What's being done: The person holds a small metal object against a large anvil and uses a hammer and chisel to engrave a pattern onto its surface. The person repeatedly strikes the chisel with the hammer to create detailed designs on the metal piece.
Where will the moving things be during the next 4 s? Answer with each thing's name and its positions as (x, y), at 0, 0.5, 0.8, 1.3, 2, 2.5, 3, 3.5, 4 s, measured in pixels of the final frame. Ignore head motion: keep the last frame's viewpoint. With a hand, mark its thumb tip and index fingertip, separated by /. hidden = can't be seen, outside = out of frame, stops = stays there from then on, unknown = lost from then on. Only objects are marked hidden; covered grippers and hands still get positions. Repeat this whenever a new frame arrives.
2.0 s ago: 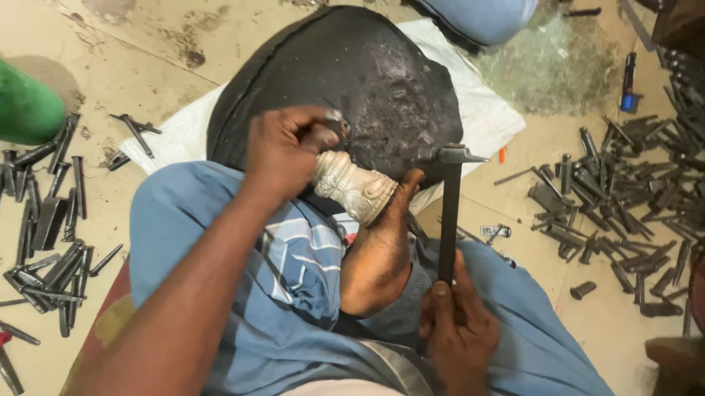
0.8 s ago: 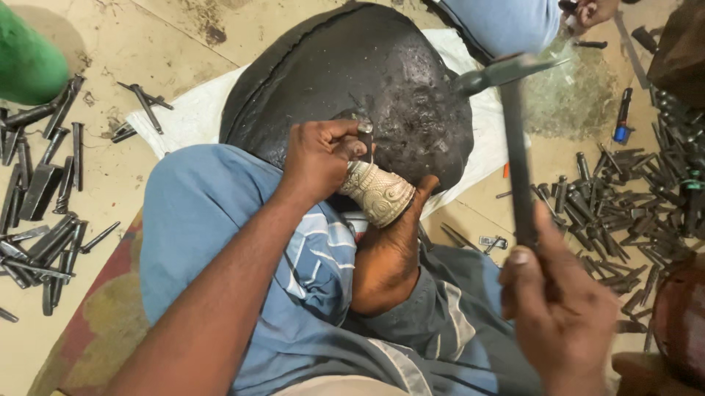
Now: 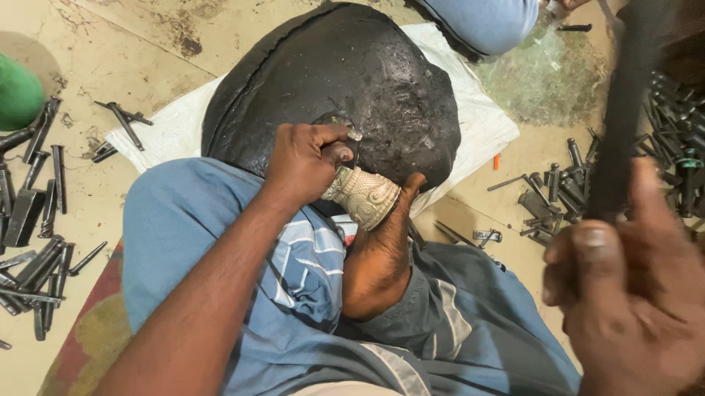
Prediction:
hammer with dark handle: (622, 110) (475, 157) (459, 192) (464, 208) (459, 226) (497, 227) (409, 159) (391, 156) (439, 208)
small steel chisel: (352, 145) (357, 147) (368, 152) (382, 158) (395, 160) (370, 105) (311, 148) (321, 153) (338, 164)
left hand: (348, 150)/(351, 134) (350, 152)/(355, 132) (358, 156)/(368, 137) (376, 159)/(381, 147) (382, 172)/(384, 170) (355, 122)/(362, 112) (316, 153)/(311, 147) (327, 157)/(321, 149) (334, 172)/(337, 156)
right hand: (599, 242)/(634, 192) (492, 243)/(500, 198) (479, 253)/(486, 213) (463, 276)/(479, 240) (444, 288)/(461, 256) (446, 282)/(467, 253) (382, 204)/(389, 177) (376, 213)/(391, 183) (439, 266)/(445, 248)

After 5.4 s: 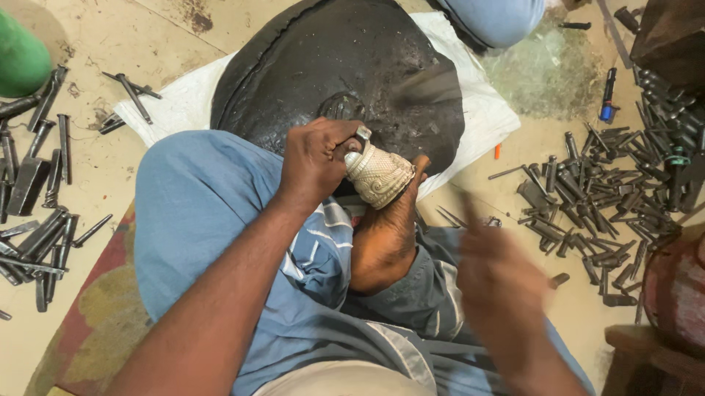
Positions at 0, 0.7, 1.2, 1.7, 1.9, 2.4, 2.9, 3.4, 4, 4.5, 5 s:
hammer with dark handle: (457, 181) (433, 203) (432, 215) (452, 225) (454, 224) (474, 200) (557, 166) (469, 174) (412, 173) (487, 189) (430, 209)
small steel chisel: (362, 140) (382, 148) (401, 160) (405, 165) (388, 143) (353, 132) (353, 138) (354, 131) (360, 136) (373, 141) (396, 149)
left hand: (359, 141)/(362, 127) (368, 156)/(383, 137) (380, 163)/(395, 149) (388, 164)/(396, 156) (367, 145)/(381, 135) (346, 138)/(355, 126) (348, 139)/(354, 127) (350, 133)/(355, 120) (362, 134)/(363, 122) (362, 151)/(373, 132) (373, 160)/(394, 141)
right hand: (465, 222)/(469, 164) (444, 254)/(455, 226) (430, 264)/(445, 235) (429, 268)/(448, 242) (434, 272)/(454, 246) (464, 261)/(484, 229) (480, 228)/(514, 164) (475, 247)/(491, 206) (438, 218)/(430, 196) (467, 246)/(488, 214) (430, 262)/(450, 233)

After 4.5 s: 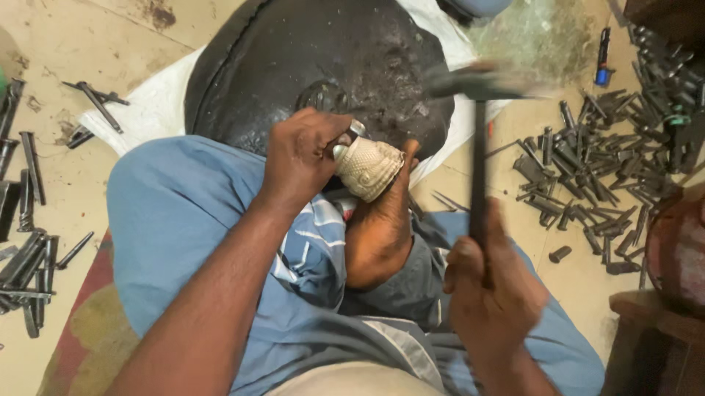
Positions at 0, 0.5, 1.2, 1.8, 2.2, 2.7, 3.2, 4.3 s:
hammer with dark handle: (478, 176) (421, 200) (441, 216) (452, 202) (567, 140) (487, 144) (501, 128) (459, 165)
small steel chisel: (351, 133) (378, 140) (377, 137) (335, 121) (335, 124) (336, 103) (362, 106) (387, 116)
left hand: (341, 145)/(350, 124) (355, 153)/(375, 132) (349, 142)/(364, 129) (330, 128)/(333, 110) (334, 127)/(334, 112) (330, 113)/(336, 96) (357, 115)/(353, 105) (363, 130)/(386, 106)
right hand: (462, 240)/(482, 204) (425, 257)/(444, 224) (429, 265)/(449, 234) (442, 262)/(460, 227) (515, 230)/(559, 178) (489, 230)/(507, 189) (519, 210)/(527, 165) (466, 230)/(483, 194)

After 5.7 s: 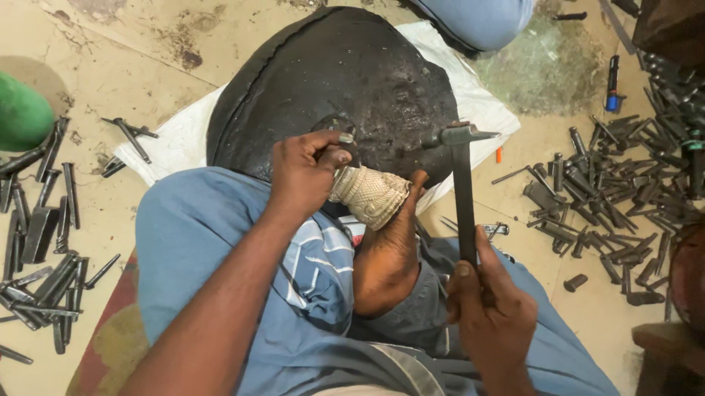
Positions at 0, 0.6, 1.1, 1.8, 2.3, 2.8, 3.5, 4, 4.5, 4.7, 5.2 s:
hammer with dark handle: (464, 204) (449, 177) (485, 151) (434, 171) (514, 161) (455, 211) (434, 221) (519, 194) (451, 173) (469, 173) (511, 181)
small steel chisel: (347, 146) (346, 151) (352, 142) (357, 146) (369, 151) (385, 157) (400, 164) (304, 128) (312, 155) (328, 149) (321, 153)
left hand: (342, 154)/(343, 146) (342, 155)/(346, 136) (345, 149)/(341, 143) (353, 151)/(360, 134) (357, 158)/(361, 148) (361, 173)/(384, 152) (385, 172)/(386, 170) (313, 135)/(308, 134) (325, 160)/(327, 157) (336, 156)/(338, 150) (329, 157)/(332, 148)
right hand: (463, 270)/(476, 234) (452, 230)/(451, 182) (494, 226)/(510, 184) (459, 222)/(460, 177) (492, 240)/(510, 202) (462, 258)/(477, 223) (443, 276)/(458, 245) (467, 232)/(468, 225) (392, 213)/(441, 187) (401, 212)/(439, 186) (455, 236)/(463, 215)

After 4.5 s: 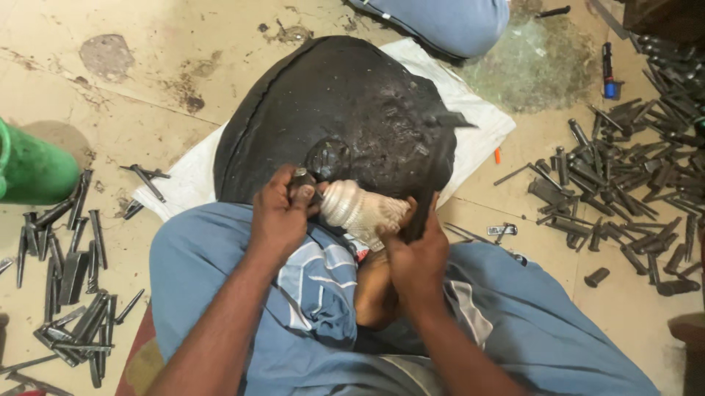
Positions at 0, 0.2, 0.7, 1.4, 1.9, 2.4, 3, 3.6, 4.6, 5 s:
hammer with dark handle: (432, 181) (448, 180) (484, 183) (479, 231) (566, 209) (409, 240) (420, 256) (423, 259) (451, 242) (441, 234)
small steel chisel: (300, 180) (314, 173) (306, 178) (354, 188) (352, 192) (356, 196) (380, 204) (387, 211) (339, 192) (339, 196)
left hand: (312, 184)/(314, 181) (322, 179)/(324, 173) (315, 180)/(316, 172) (350, 192)/(352, 175) (349, 195)/(352, 178) (348, 205)/(358, 186) (366, 210)/(377, 197) (373, 219)/(374, 216) (333, 197)/(342, 187) (335, 200)/(341, 187)
right hand: (381, 226)/(425, 196) (388, 224)/(423, 195) (437, 242)/(446, 220) (476, 298)/(487, 262) (534, 303)/(565, 249) (425, 295)/(428, 254) (419, 303)/(435, 272) (416, 309)/(430, 276) (453, 308)/(469, 267) (441, 288)/(455, 239)

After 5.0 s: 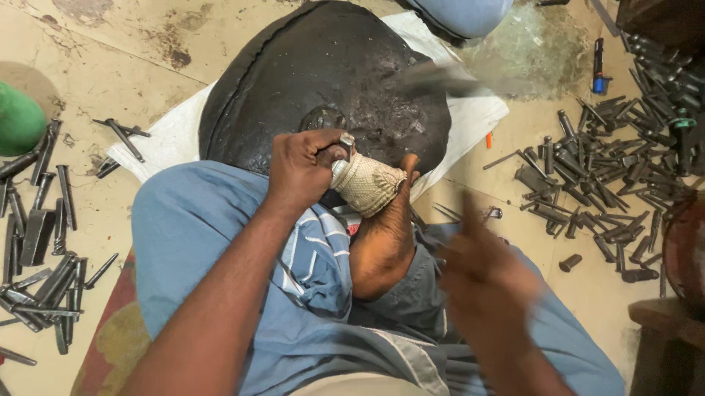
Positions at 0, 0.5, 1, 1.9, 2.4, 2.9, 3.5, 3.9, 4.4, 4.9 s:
hammer with dark handle: (463, 176) (458, 162) (585, 140) (448, 188) (419, 209) (435, 213) (478, 176) (422, 172) (489, 171) (497, 180)
small steel chisel: (347, 146) (347, 139) (350, 139) (371, 146) (385, 155) (376, 140) (356, 136) (359, 142) (351, 135) (357, 138)
left hand: (342, 150)/(349, 136) (342, 142)/(348, 128) (347, 142)/(355, 133) (353, 150)/(368, 134) (369, 161)/(375, 157) (356, 144)/(372, 130) (351, 140)/(357, 125) (351, 143)/(361, 128) (346, 140)/(353, 131) (357, 143)/(363, 132)
right hand: (458, 232)/(478, 180) (467, 233)/(481, 195) (486, 196)/(488, 184) (441, 241)/(455, 210) (414, 261)/(427, 232) (426, 261)/(442, 231) (471, 242)/(489, 204) (440, 228)/(445, 180) (485, 227)/(494, 197) (494, 238)/(506, 207)

